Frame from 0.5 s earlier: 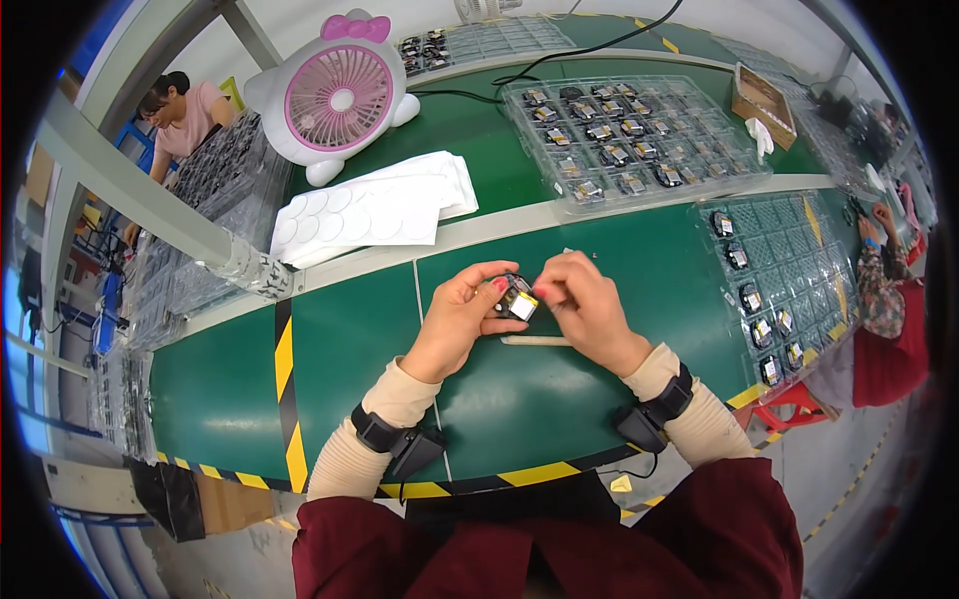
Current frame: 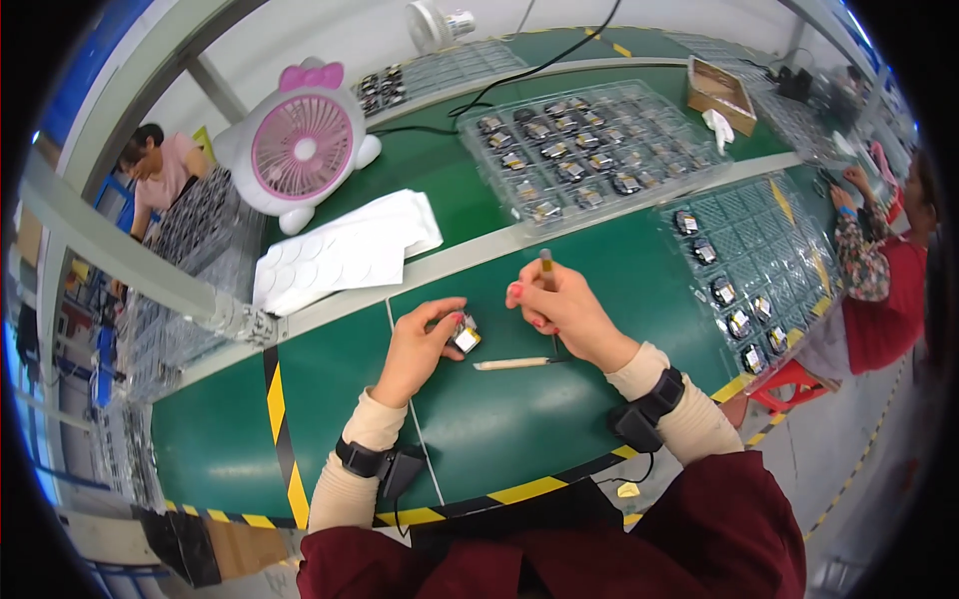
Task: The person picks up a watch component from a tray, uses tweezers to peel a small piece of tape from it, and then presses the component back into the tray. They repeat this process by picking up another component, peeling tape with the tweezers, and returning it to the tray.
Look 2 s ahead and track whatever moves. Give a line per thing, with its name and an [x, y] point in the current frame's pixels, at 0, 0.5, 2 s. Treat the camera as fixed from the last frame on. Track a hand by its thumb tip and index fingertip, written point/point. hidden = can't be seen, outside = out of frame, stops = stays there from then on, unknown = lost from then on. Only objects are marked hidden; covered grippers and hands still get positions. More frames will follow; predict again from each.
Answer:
metal tweezers: [548, 274] [566, 247] [548, 290]
left hand: [459, 316]/[468, 304] [460, 322]/[461, 309] [431, 320]/[441, 318]
right hand: [517, 285]/[515, 291] [553, 261]/[552, 263] [547, 280]/[544, 260]

